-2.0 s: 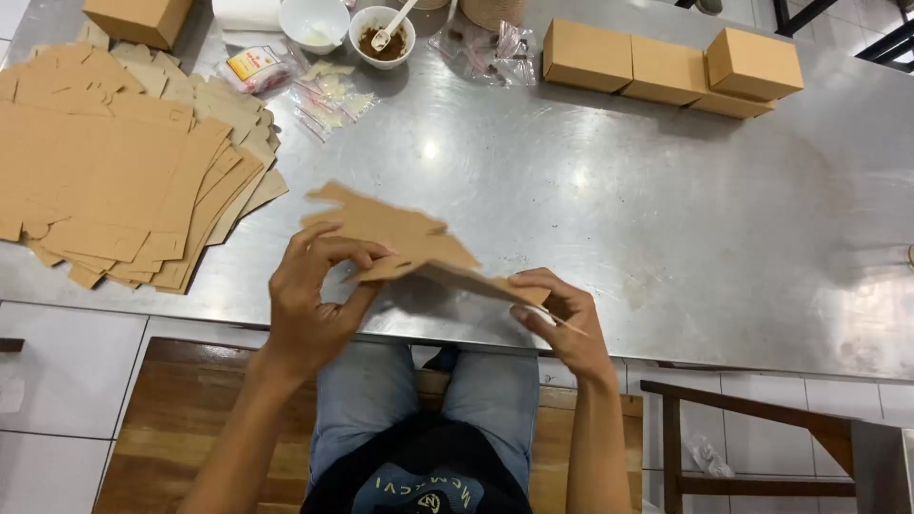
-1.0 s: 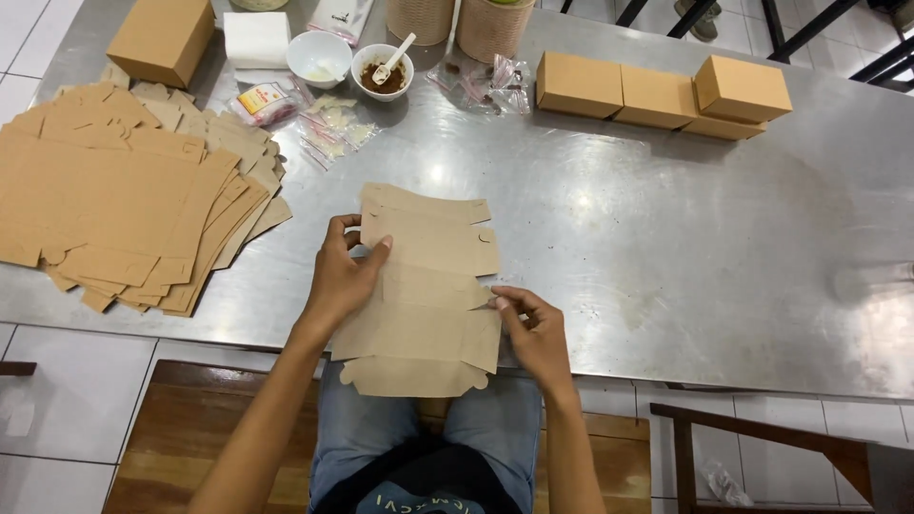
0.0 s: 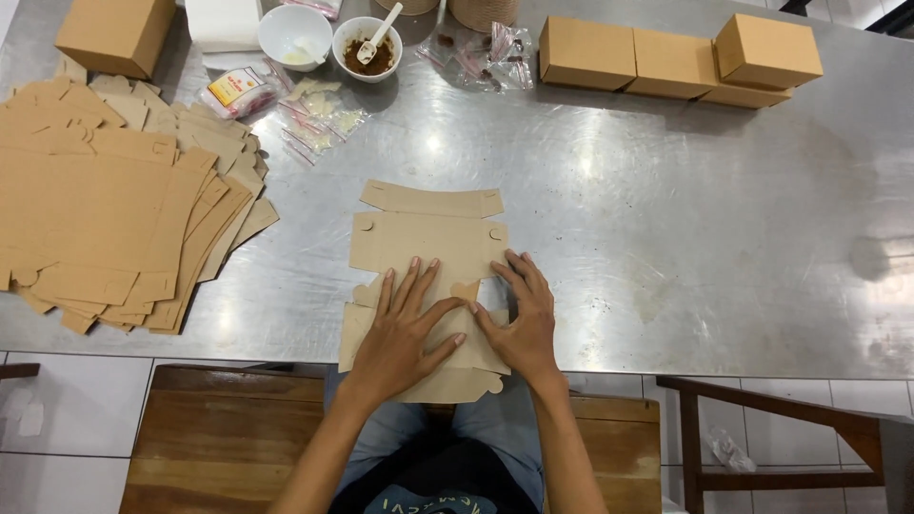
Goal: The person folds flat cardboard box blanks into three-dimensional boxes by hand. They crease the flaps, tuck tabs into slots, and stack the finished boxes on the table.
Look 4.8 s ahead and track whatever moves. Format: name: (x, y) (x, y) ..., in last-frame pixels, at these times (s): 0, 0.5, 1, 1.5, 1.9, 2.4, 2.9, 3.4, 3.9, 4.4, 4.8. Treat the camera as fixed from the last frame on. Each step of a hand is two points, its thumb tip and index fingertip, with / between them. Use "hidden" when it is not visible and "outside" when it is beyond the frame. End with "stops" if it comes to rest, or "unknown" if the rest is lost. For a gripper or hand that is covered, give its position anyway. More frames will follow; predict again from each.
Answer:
right hand: (473, 304)/(490, 265) (476, 283)/(495, 255) (478, 276)/(495, 254) (475, 294)/(499, 252) (470, 313)/(499, 251) (471, 302)/(500, 255) (476, 286)/(500, 253) (482, 277)/(502, 251) (474, 291)/(500, 252) (472, 310)/(503, 251) (470, 310)/(503, 256)

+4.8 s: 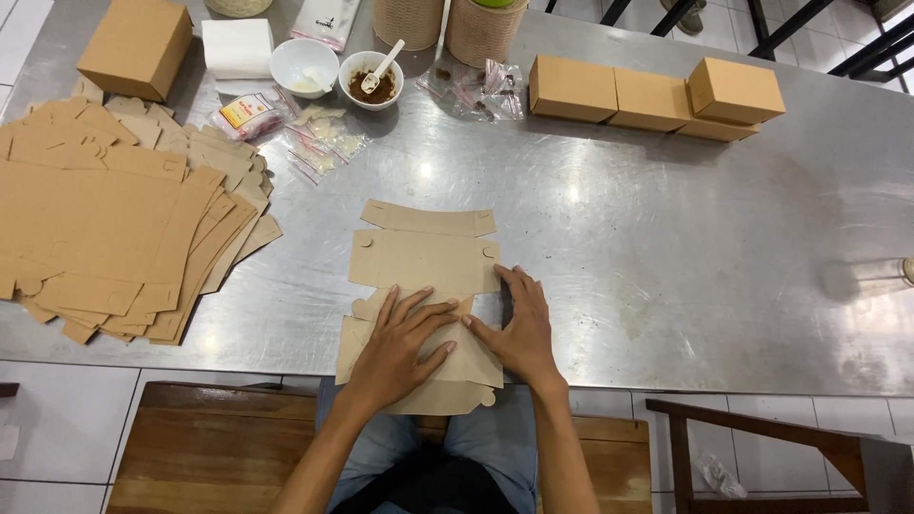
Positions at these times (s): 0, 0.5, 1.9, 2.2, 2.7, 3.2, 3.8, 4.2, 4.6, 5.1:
left hand: (454, 344)/(460, 319) (363, 324)/(343, 298) (358, 344)/(383, 319) (361, 336)/(383, 320) (372, 290)/(379, 269) (377, 318)/(381, 268) (373, 293)/(380, 266) (376, 304)/(378, 266) (381, 323)/(382, 264) (380, 307)/(381, 264)
right hand: (464, 322)/(496, 271) (469, 307)/(494, 272) (412, 299)/(420, 279) (388, 311)/(419, 276) (394, 305)/(420, 275) stops

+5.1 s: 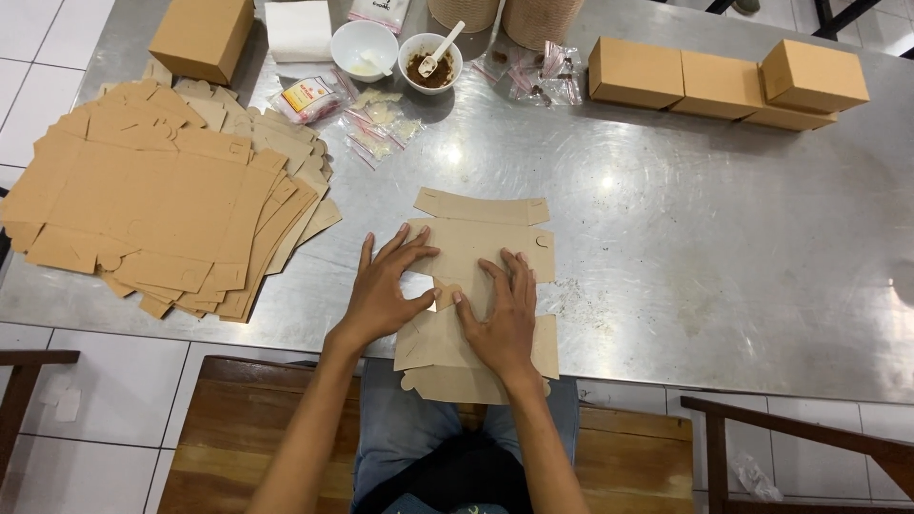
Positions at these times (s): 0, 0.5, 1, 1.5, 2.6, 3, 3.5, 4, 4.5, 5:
flat brown cardboard box blank: (477, 298) (478, 299) (479, 299) (479, 299) (483, 302) (486, 302) (485, 300) (486, 304) (523, 248) (498, 341)
left hand: (439, 295)/(440, 253) (436, 287)/(441, 252) (439, 303)/(441, 254) (437, 283)/(441, 251) (446, 289)/(443, 249) (450, 309)/(447, 250) (443, 280)/(446, 254) (464, 320)/(435, 283) (460, 245)/(454, 231) (438, 351)/(446, 352)
right hand: (456, 293)/(479, 263) (460, 295)/(479, 264) (468, 294)/(481, 266) (468, 293)/(480, 266) (522, 308)/(531, 289) (532, 310)/(532, 291) (535, 310)/(534, 292) (538, 312)/(541, 289) (604, 253)/(618, 228) (561, 316)/(561, 311)

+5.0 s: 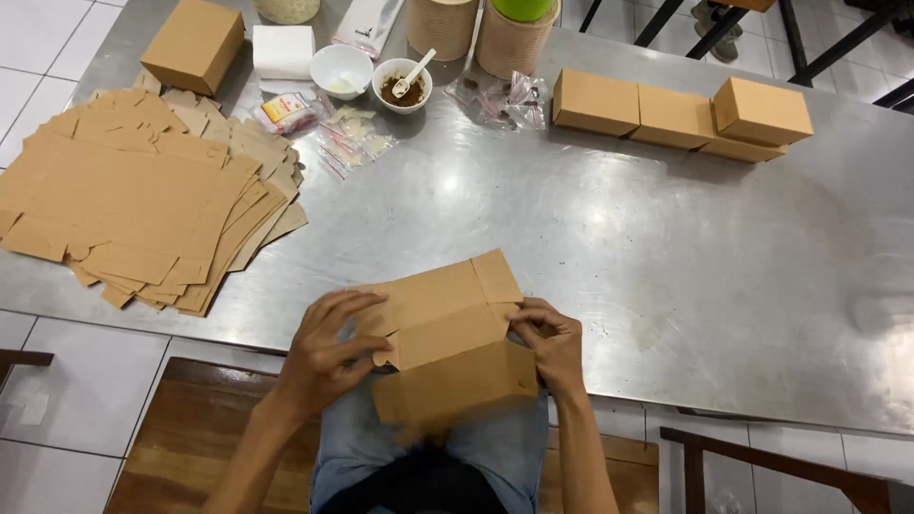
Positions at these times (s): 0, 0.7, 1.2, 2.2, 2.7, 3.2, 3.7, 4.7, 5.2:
left hand: (384, 345)/(390, 346) (362, 280)/(372, 287) (385, 275)/(383, 250) (491, 377)/(479, 321) stops
right hand: (512, 320)/(510, 315) (507, 335)/(516, 336) (496, 310)/(506, 289) (493, 325)/(491, 300) (490, 319)/(502, 325) (477, 300)/(508, 323) (484, 305)/(506, 322) (493, 316)/(503, 320) (479, 299)/(505, 318)

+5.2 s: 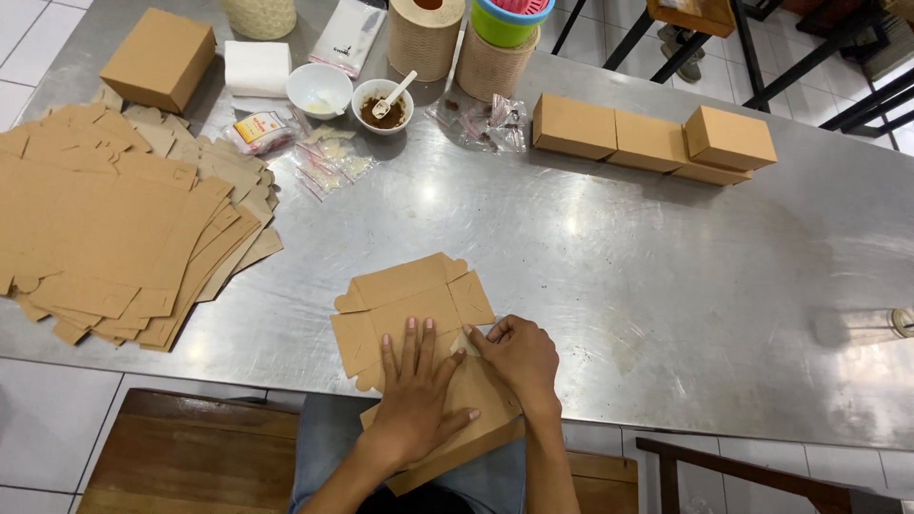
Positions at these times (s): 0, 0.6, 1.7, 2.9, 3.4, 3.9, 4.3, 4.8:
left hand: (480, 410)/(461, 352) (476, 409)/(462, 354) (371, 412)/(357, 381) (372, 366)/(362, 325) (387, 366)/(383, 326) (388, 384)/(382, 324) (388, 393)/(383, 325) (386, 374)/(385, 321)
right hand: (464, 329)/(490, 348) (478, 355)/(486, 349) (391, 393)/(425, 347) (406, 379)/(438, 329) (409, 357)/(447, 326) (405, 359)/(431, 327) (394, 373)/(427, 320) (399, 372)/(444, 312)

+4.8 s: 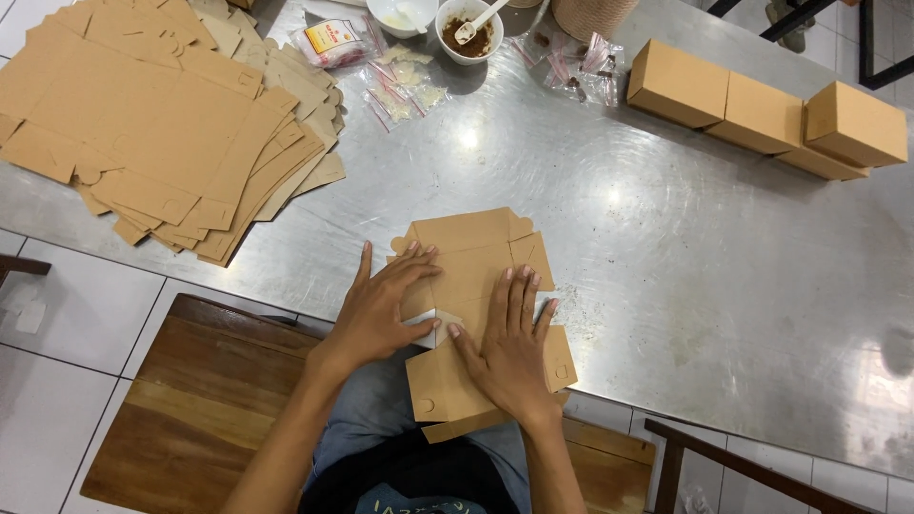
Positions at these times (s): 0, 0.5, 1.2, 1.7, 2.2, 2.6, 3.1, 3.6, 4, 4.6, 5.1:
left hand: (437, 327)/(442, 273) (433, 313)/(441, 271) (440, 348)/(444, 271) (443, 336)/(443, 266) (439, 314)/(444, 264) (443, 339)/(447, 273) (444, 326)/(448, 268) (438, 311)/(445, 266) (484, 288)/(465, 248) (520, 313)/(476, 242) (518, 313)/(477, 242)
right hand: (450, 327)/(504, 273) (450, 328)/(505, 274) (450, 326)/(505, 272) (450, 327)/(505, 273) (449, 328)/(504, 273) (449, 327)/(505, 273) (448, 328)/(505, 273) (463, 325)/(517, 275) (516, 334)/(541, 293) (539, 323)/(543, 318) (529, 298)/(546, 319)

